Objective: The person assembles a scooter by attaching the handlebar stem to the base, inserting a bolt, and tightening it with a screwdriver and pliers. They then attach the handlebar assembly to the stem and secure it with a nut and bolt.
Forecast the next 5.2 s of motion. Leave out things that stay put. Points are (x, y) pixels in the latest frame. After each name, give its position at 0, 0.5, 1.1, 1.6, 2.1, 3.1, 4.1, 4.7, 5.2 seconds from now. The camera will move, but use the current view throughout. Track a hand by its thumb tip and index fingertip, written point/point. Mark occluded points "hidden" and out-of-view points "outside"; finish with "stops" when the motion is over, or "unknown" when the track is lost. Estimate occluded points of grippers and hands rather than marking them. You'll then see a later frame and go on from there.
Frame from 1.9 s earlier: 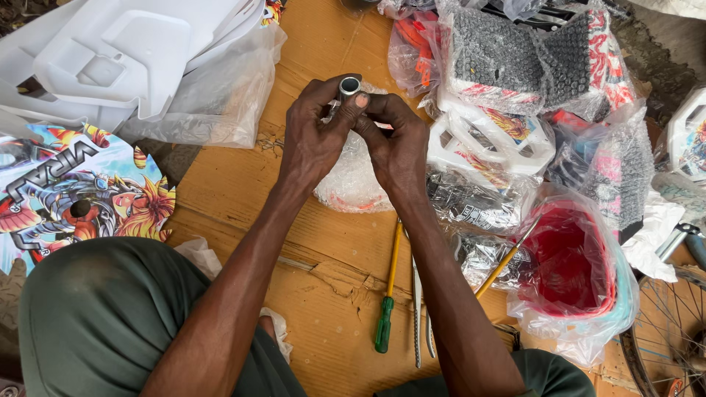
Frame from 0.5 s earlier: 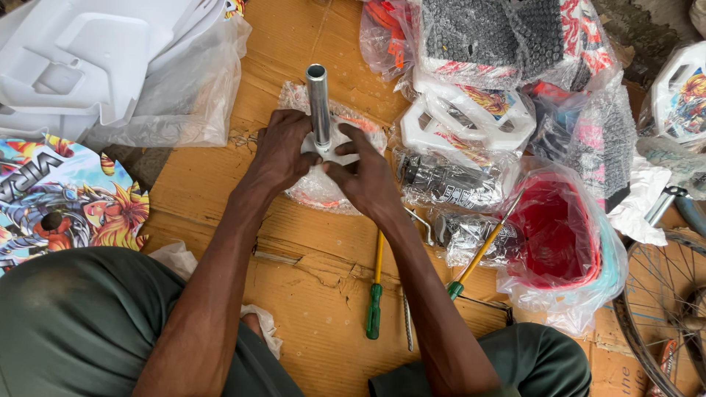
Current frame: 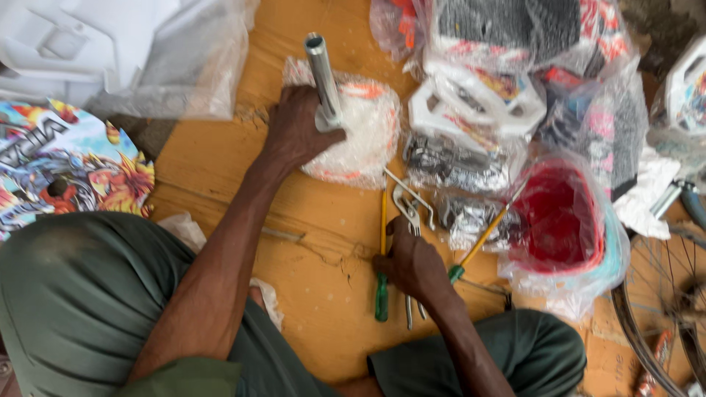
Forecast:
bubble-wrapped saddle with metal post: (340, 124) (335, 119) (331, 116) (330, 116) (334, 111) (330, 110) (329, 112) (344, 99) (341, 102)
yellow screwdriver with green handle: (383, 248) (404, 221) (378, 189) (374, 186) (383, 184) (380, 177) (385, 169) (379, 182) (391, 231)
left hand: (341, 139)/(323, 107) (327, 122)/(315, 89) (337, 130)/(316, 79) (341, 120)/(317, 95) (342, 117)/(319, 97) (335, 118)/(319, 97) (333, 120)/(319, 96) (337, 114)/(320, 93) (331, 116)/(317, 92)
right hand: (375, 258)/(392, 234) (398, 264)/(409, 218) (387, 227)/(392, 195) (386, 226)/(388, 194) (400, 201)/(388, 196) (388, 202)/(390, 187) (394, 198)/(399, 181) (402, 191)/(385, 200) (508, 145)/(504, 109)

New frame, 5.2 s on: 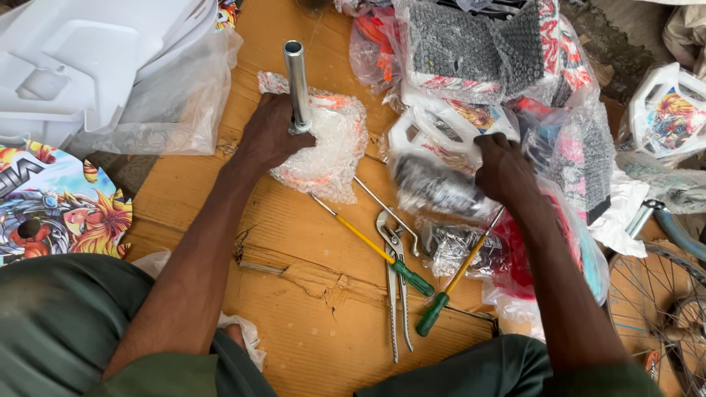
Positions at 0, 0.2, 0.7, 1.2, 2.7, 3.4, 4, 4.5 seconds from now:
bubble-wrapped saddle with metal post: (316, 138) (315, 136) (316, 136) (317, 132) (308, 264) (247, 297) stops
white printed backrest with black frame: (461, 121) (457, 119) (512, 53) (617, 45) (494, 56) (323, 75) (276, 101) (317, 62)
white printed backrest with black frame: hidden hidden (433, 147) (433, 147) (433, 147) (433, 147) (383, 147) (543, 111)
black part in clear plastic bag: (441, 187) (441, 187) (441, 187) (441, 187) (441, 187) (369, 202) (342, 184) (394, 199)
bubble-wrapped red patterned cushion: (480, 50) (480, 50) (535, 14) (486, 8) stops
left hand: (311, 146)/(296, 125) (312, 146)/(295, 125) (313, 145)/(296, 125) (316, 146)/(301, 122) (312, 244)/(278, 222) (268, 87)/(271, 87) (259, 94)/(246, 94) (267, 72)/(252, 71)
right hand: (484, 169)/(478, 136) (474, 170)/(477, 130) (550, 101)/(560, 75) (674, 104)/(680, 96) (377, 57)/(367, 26) (412, 95)/(490, 50) (318, 104)/(324, 66) (672, 114)/(670, 93)

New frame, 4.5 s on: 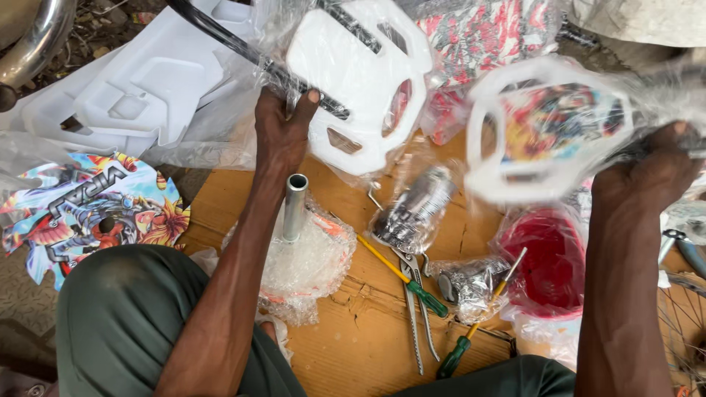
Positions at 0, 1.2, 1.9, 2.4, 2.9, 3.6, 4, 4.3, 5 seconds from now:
white printed backrest with black frame: (355, 88) (353, 119) (356, 78) (343, 84) (340, 84) (341, 98) (338, 93) (338, 91) (325, 84)
white printed backrest with black frame: (552, 130) (507, 130) stops
black part in clear plastic bag: (416, 207) (487, 168) stops
silver bolt: hidden (388, 207) (376, 144) (371, 143) (374, 141) (369, 145) stops
left hand: (318, 96)/(304, 95) (305, 94)/(313, 95) (374, 144)/(371, 122) (368, 151)/(355, 142) (366, 148)/(354, 143) (362, 138)/(357, 137) (348, 149)/(357, 137) stops
right hand: (666, 131)/(663, 113) (392, 230)/(401, 190) (395, 143)/(384, 149) (382, 156)/(385, 144) (397, 138)/(380, 135) (381, 147)/(378, 149) (387, 145)/(393, 138) (383, 152)/(391, 129) (381, 146)/(370, 139)

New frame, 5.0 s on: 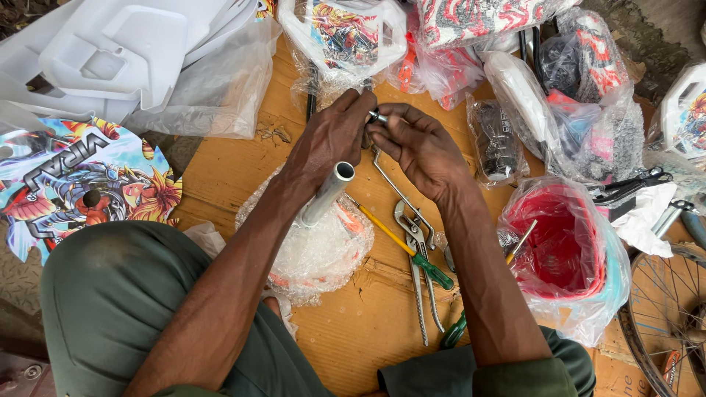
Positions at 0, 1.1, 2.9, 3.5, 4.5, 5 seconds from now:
bubble-wrapped saddle with metal post: (309, 234) (316, 243) (358, 85) (366, 87) stops
silver slip-joint pliers: (418, 262) (418, 262) (418, 262) (418, 262) (432, 284) (392, 208)
white printed backrest with black frame: (343, 39) (329, 47) (329, 47) (329, 47) (336, 29) (336, 41)
silver bolt: (375, 116) (296, 74) (338, 110) (323, 122) hidden hidden
small silver nut: (383, 119) hidden (388, 201) stops
left hand: (358, 123)/(367, 107) (267, 58)/(286, 78) (315, 83)/(328, 105) (309, 103)/(317, 106) (352, 97)/(361, 127) (354, 105)/(361, 130)
right hand: (393, 118)/(380, 109) (325, 209)/(333, 197) (392, 57)/(403, 53) (428, 201)/(427, 199) (426, 287)/(413, 264) (381, 209)/(361, 184)

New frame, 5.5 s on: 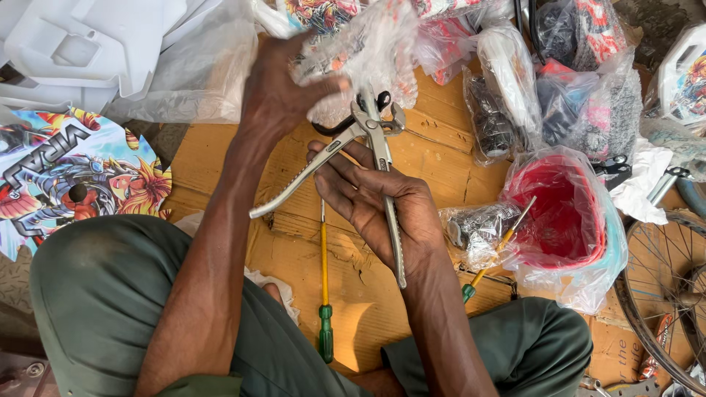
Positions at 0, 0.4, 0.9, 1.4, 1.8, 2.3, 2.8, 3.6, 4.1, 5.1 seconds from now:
silver slip-joint pliers: (370, 154) (361, 152) (357, 161) (344, 157) (376, 189) (447, 153) (429, 185) stops
silver bolt: hidden hidden hidden hidden (251, 81) (323, 114) (340, 102) (358, 101) (359, 98) (363, 96)
small silver nut: (379, 181) (379, 181) (379, 181) (379, 181) (379, 181) (379, 181) (381, 180) (369, 142) (371, 139) (375, 98)
left hand: (336, 81)/(310, 36) (325, 79)/(329, 51) (324, 90)/(323, 61) (327, 89)/(324, 62) (272, 76)/(270, 62) (317, 99)/(310, 98) (329, 97)/(322, 99) (341, 97)/(341, 92) (346, 104)/(341, 84) (353, 101)/(345, 88)
right hand: (360, 172)/(339, 145) (363, 157)/(332, 143) (366, 138)/(318, 149) (327, 123)/(310, 157) (365, 163)/(332, 156) (428, 178)/(424, 167) (383, 177)/(382, 174) (374, 147)/(371, 140) (375, 144)/(372, 138) (378, 104)/(376, 89)

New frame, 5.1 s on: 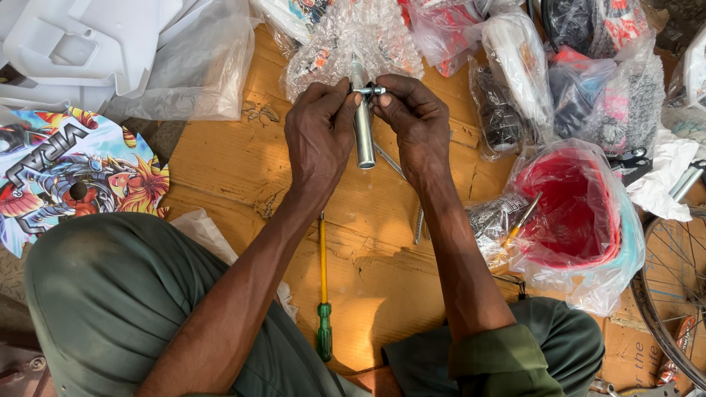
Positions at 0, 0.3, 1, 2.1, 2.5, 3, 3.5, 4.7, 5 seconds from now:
bubble-wrapped saddle with metal post: (355, 60) (355, 60) (356, 60) (357, 56) (355, 52) (350, 53) (350, 56) (341, 55) (349, 61)
left hand: (357, 95)/(349, 82) (357, 96)/(351, 89) (356, 97)/(350, 94) (350, 86)/(353, 87) (344, 81)/(347, 73) (338, 80)/(345, 72) (339, 83)/(341, 77) (346, 88)/(354, 99) (352, 123)/(335, 77)
right hand: (383, 98)/(381, 82) (381, 96)/(378, 84) (420, 73)/(396, 117) (377, 77)/(376, 94) (376, 76)/(373, 94) (375, 73)/(375, 102) (374, 78)/(373, 95) (358, 33)/outside (420, 104)/(417, 109)

